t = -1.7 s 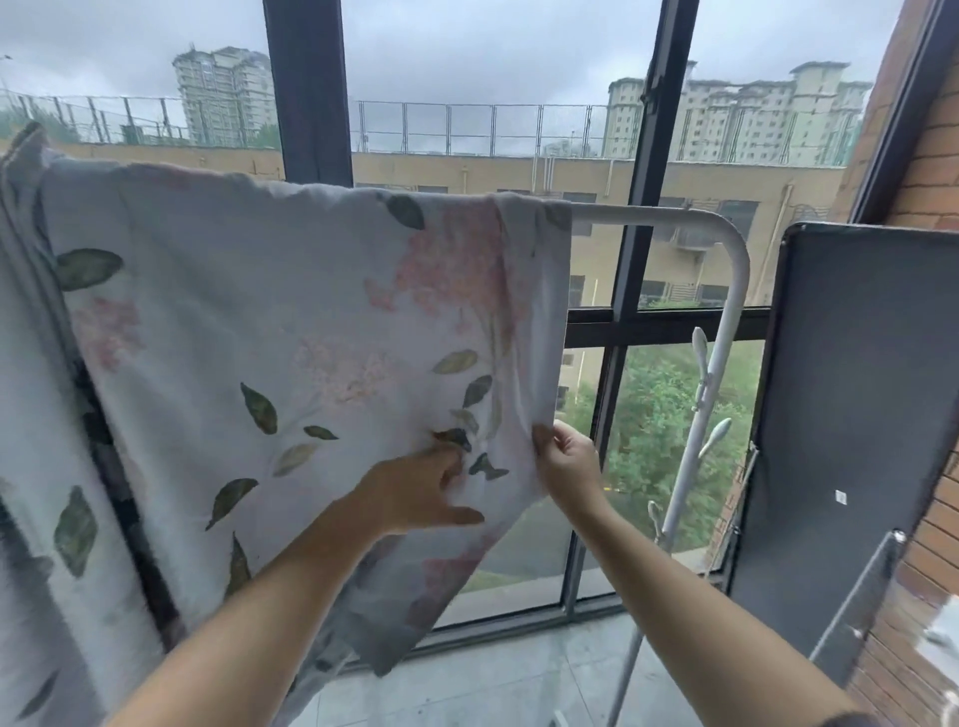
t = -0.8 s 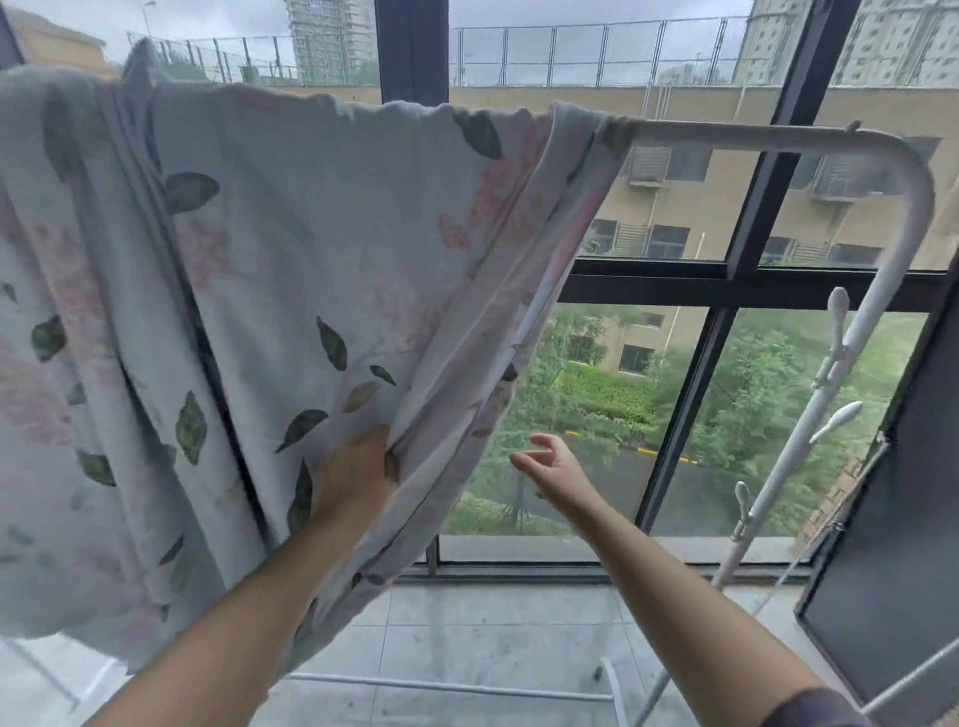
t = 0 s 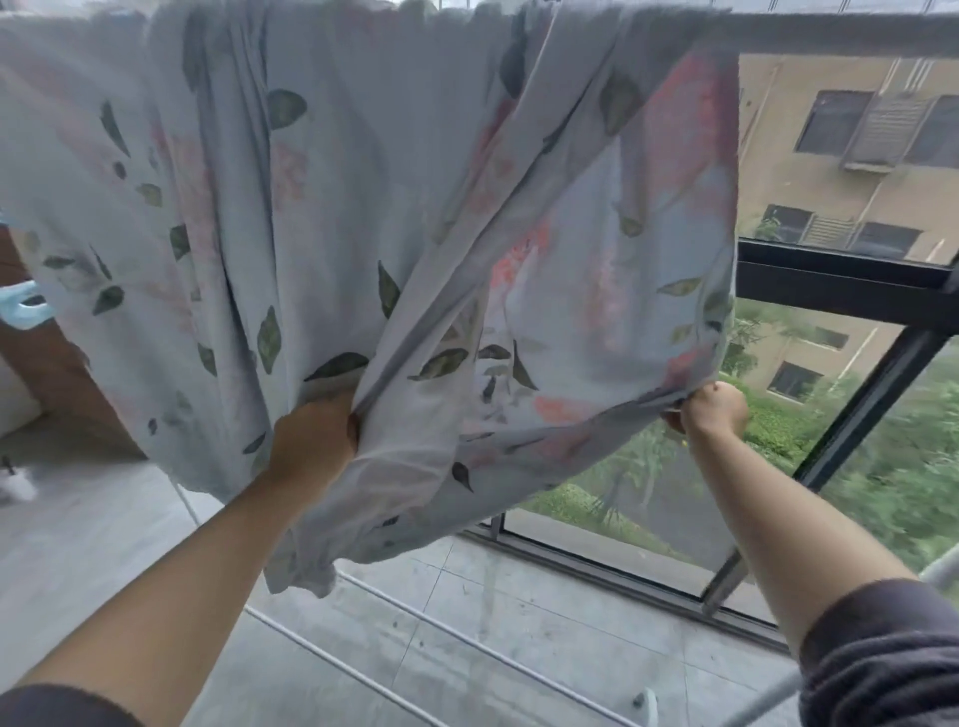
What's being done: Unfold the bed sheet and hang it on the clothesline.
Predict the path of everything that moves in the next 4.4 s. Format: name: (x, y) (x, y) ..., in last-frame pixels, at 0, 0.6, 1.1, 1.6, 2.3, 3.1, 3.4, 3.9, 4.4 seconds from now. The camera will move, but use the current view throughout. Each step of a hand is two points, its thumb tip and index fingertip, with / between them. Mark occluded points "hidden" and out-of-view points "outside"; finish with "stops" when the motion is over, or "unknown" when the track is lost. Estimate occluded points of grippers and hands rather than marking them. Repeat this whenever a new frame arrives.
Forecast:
floral bed sheet: (345, 255) (322, 233) (342, 253) (399, 291) (421, 282) (345, 280) (316, 288) (277, 277) (261, 312)
left hand: (344, 409)/(348, 408) (387, 433)/(382, 439) (359, 446)/(357, 444) (400, 460)/(403, 468) (446, 546)/(435, 554) (181, 574)/(187, 570) (95, 550)/(105, 550) (77, 447)/(87, 444) (117, 363)/(118, 375)
right hand: (698, 395)/(680, 400) (478, 438)/(532, 398) (622, 401)/(620, 406) (752, 454)/(748, 462) (653, 442)/(645, 452) (365, 568)/(386, 563) (218, 544)/(274, 548) (199, 455)/(200, 467) (192, 421)/(202, 423)

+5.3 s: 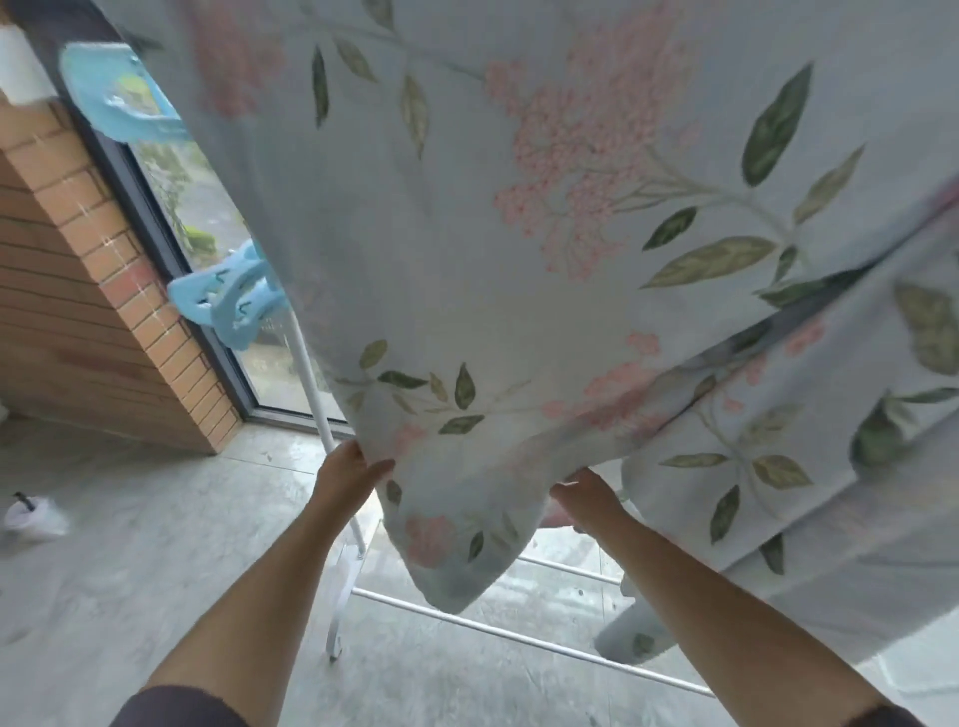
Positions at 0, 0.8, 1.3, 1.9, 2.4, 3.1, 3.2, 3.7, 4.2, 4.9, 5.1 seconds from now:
floral bed sheet: (614, 300) (665, 45) (582, 12) (667, 37) outside outside outside outside outside outside outside
left hand: (399, 464)/(392, 455) outside outside outside outside outside outside outside outside outside outside
right hand: (550, 486)/(555, 481) outside outside outside outside outside outside outside unknown

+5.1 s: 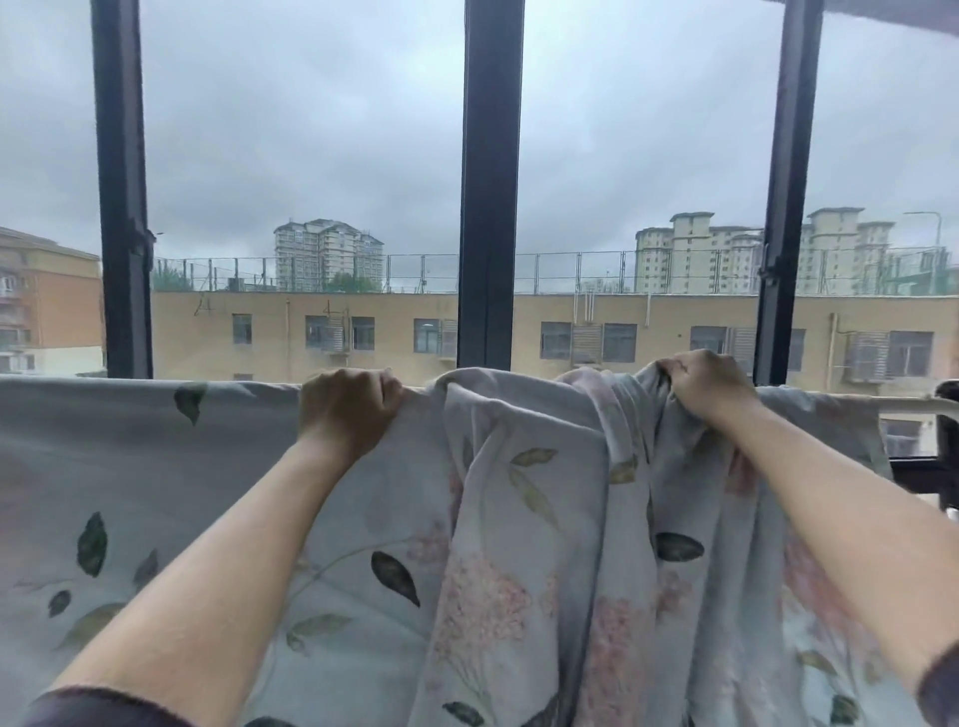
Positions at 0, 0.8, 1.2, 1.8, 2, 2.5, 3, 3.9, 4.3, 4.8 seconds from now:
floral bed sheet: (457, 547) (456, 546) (454, 547) (421, 526) (417, 511) (431, 530) (436, 540) (584, 549) (626, 552) (668, 550)
left hand: (390, 371)/(366, 402) (390, 370)/(373, 395) (341, 357)/(339, 380) (337, 337)/(331, 363) (266, 338)/(263, 358) (392, 373)/(375, 398) (367, 352)/(359, 384) (617, 373)/(582, 395) (600, 373)/(576, 396) (708, 377)/(682, 378)
right hand: (666, 357)/(665, 375) (630, 365)/(626, 384) (673, 368)/(668, 388) (508, 314)/(508, 336) (533, 314)/(538, 334) (571, 373)/(568, 391) (566, 359)/(563, 375) (698, 375)/(692, 385) (803, 338)/(790, 348) (834, 353)/(820, 381)

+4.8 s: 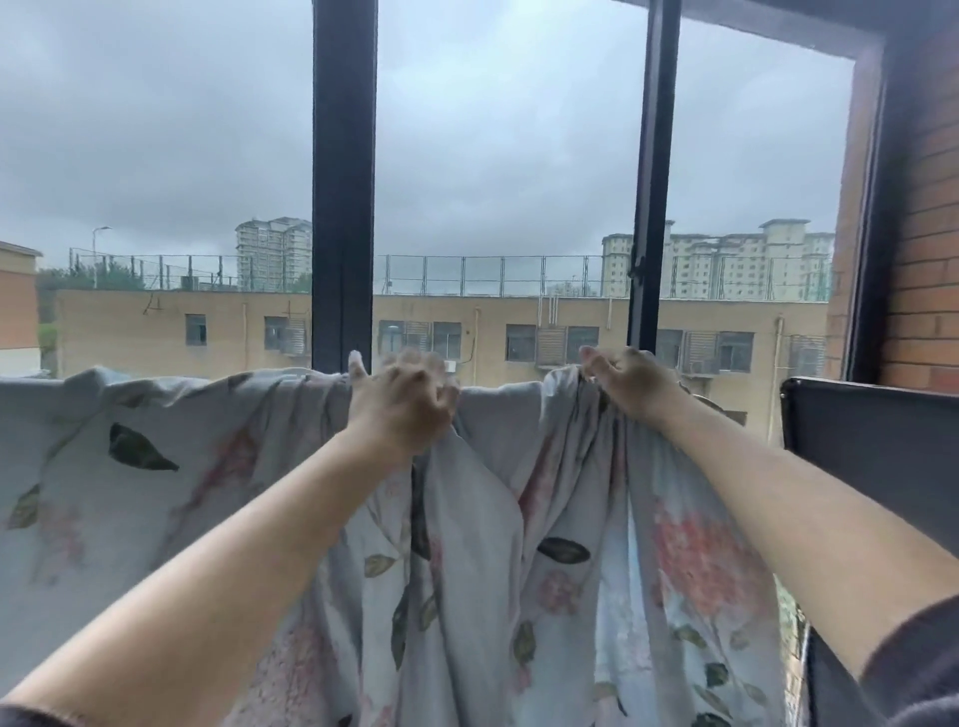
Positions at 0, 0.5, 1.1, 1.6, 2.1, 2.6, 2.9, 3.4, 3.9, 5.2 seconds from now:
floral bed sheet: (397, 555) (496, 543) (506, 524) (512, 531) (508, 530) (518, 538) (558, 548) (549, 596) (469, 654) (258, 664)
left hand: (446, 372)/(437, 374) (583, 373)/(554, 393) (535, 360)/(514, 392) (553, 360)/(528, 381) (564, 358)/(544, 386) (538, 350)/(512, 367) (606, 368)/(577, 380) (615, 483)/(597, 422) (567, 718)/(548, 640) outside
right hand: (585, 347)/(589, 376) (677, 385)/(682, 413) (668, 317)/(667, 335) (678, 373)/(700, 414) (708, 388)/(683, 424) (745, 394)/(737, 421) (761, 450)/(719, 470) (749, 494)/(749, 447) (629, 674)/(616, 598) outside

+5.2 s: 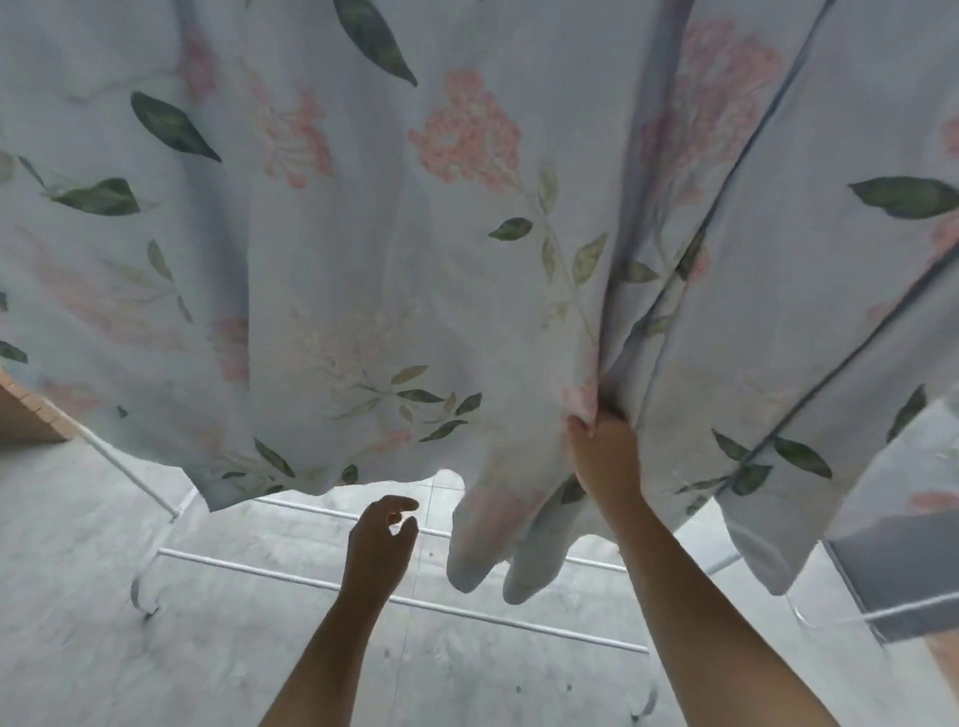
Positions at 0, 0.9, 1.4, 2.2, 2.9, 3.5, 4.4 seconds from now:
floral bed sheet: (479, 270) (612, 245) (816, 155) outside outside outside outside
left hand: (408, 524)/(416, 510) outside outside outside outside outside outside
right hand: (572, 414)/(577, 425) (897, 97)/(942, 18) outside outside outside outside outside

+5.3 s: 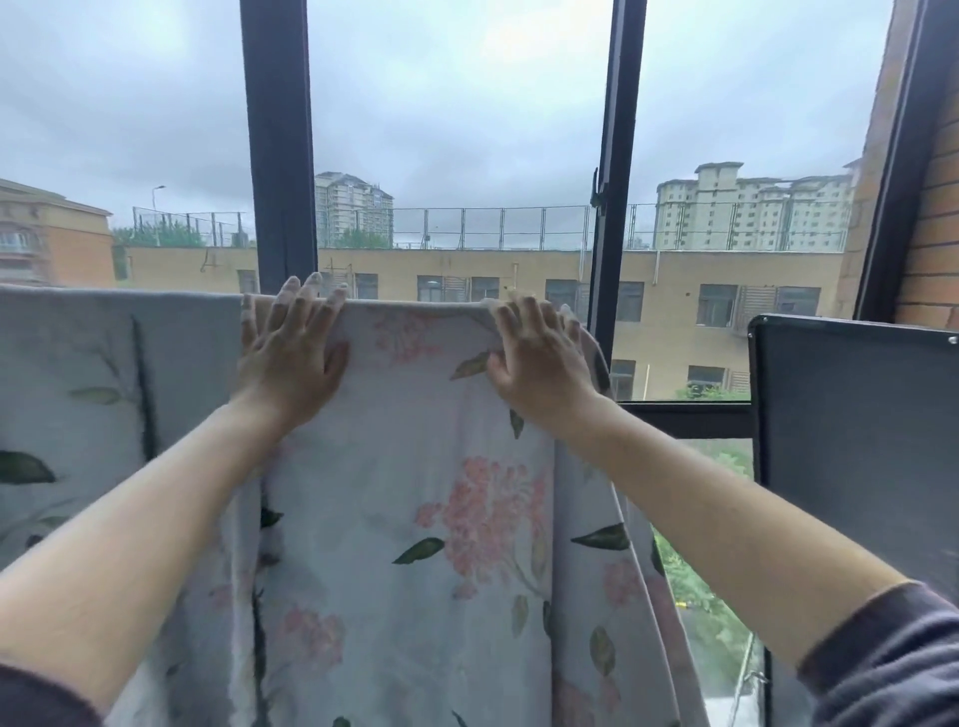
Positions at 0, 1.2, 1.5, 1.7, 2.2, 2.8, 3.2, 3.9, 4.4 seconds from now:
floral bed sheet: (330, 510) (106, 540) (129, 507) (132, 502) (106, 505) outside outside outside outside
left hand: (345, 341)/(342, 287) (99, 335)/(101, 278) (32, 325)/(18, 290) outside outside outside outside outside outside
right hand: (493, 350)/(489, 304) (218, 326)/(255, 288) (260, 321)/(299, 300) (291, 321)/(315, 305) (313, 325)/(319, 305) outside outside outside outside

